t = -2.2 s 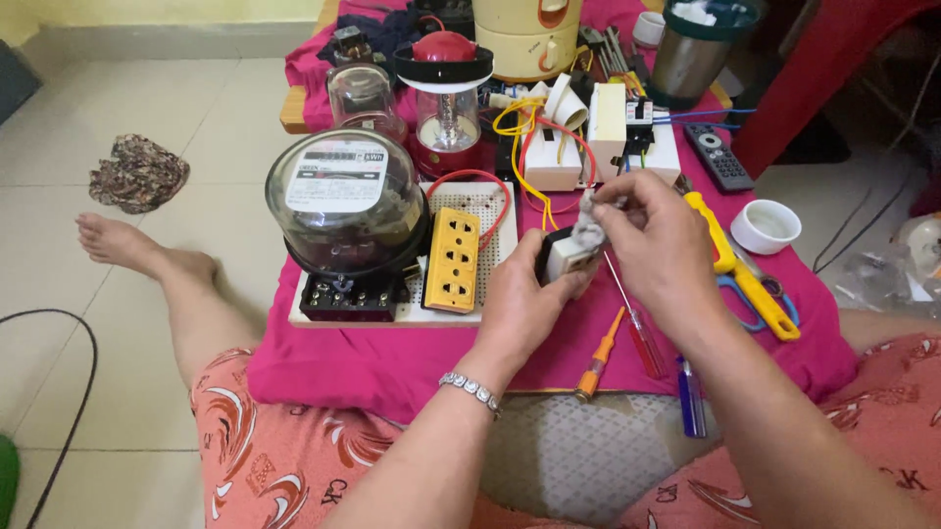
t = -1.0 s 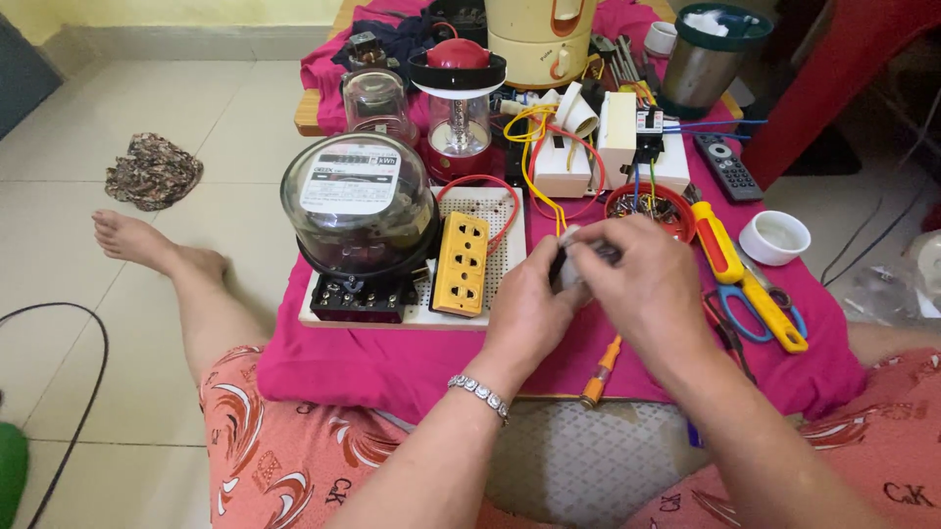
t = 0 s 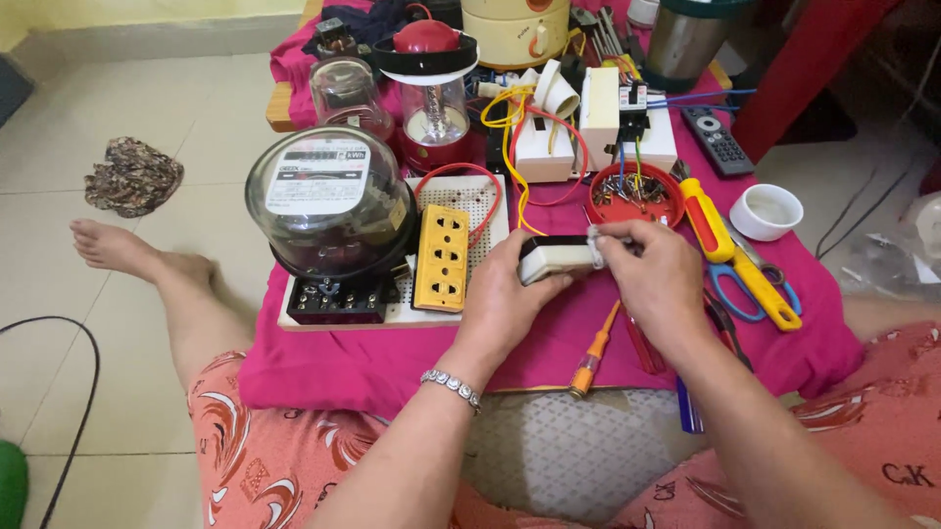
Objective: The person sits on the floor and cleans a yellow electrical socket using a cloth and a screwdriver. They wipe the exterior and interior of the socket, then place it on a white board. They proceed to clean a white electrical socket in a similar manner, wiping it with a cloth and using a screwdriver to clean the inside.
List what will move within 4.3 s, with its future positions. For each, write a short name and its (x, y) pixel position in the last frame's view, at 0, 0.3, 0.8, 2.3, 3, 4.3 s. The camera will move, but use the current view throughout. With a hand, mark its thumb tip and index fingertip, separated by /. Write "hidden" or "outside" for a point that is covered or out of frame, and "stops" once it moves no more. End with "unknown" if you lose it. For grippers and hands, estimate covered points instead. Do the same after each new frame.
small grey-white cleaning cloth: (597, 245) (530, 260) (522, 260) (608, 251) (624, 238) (568, 240)
left hand: (573, 286)/(545, 247) (557, 282)/(544, 254) (551, 271)/(538, 251) (575, 286)/(545, 253) (587, 286)/(549, 249) (555, 299)/(514, 203)
right hand: (602, 248)/(598, 233) (542, 260)/(537, 242) (528, 259)/(521, 242) (613, 247)/(614, 241) (630, 238)/(630, 227) (572, 240)/(577, 234)

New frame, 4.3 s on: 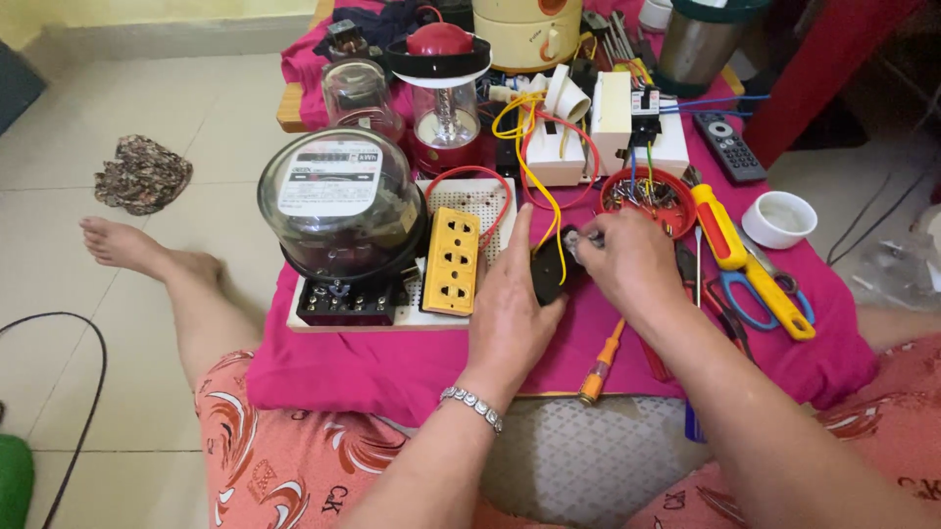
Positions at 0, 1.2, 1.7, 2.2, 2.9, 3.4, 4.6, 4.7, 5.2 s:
small grey-white cleaning cloth: (576, 244) (578, 247) (596, 255) (568, 267) (564, 272) (561, 266) (590, 262) (581, 277) (603, 254)
right hand: (581, 244)/(585, 238) (588, 248)/(592, 241) (607, 251)/(607, 246) (557, 281)/(560, 265) (563, 283)/(563, 271) (555, 283)/(564, 268) (584, 271)/(572, 253) (578, 290)/(567, 272) (605, 235)/(609, 217)

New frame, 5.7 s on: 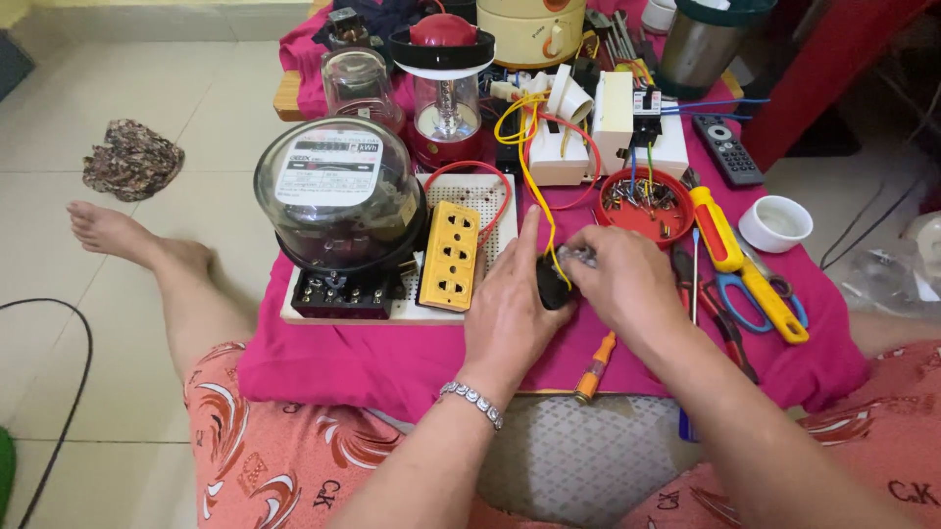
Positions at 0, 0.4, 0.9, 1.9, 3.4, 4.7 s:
small grey-white cleaning cloth: (578, 256) (595, 258) (589, 255) (558, 266) (551, 267) (549, 268)
right hand: (574, 268)/(569, 254) (586, 264)/(592, 253) (580, 263)/(589, 254) (547, 274)/(553, 257) (553, 280)/(555, 266) (543, 282)/(550, 276)

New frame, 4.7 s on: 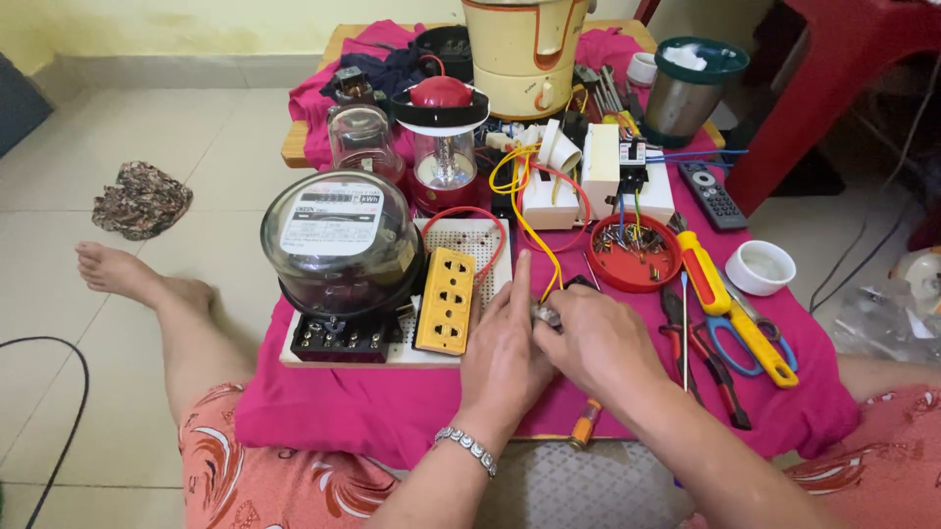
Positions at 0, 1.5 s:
right hand: (540, 329)/(547, 322) (556, 344)/(568, 341)

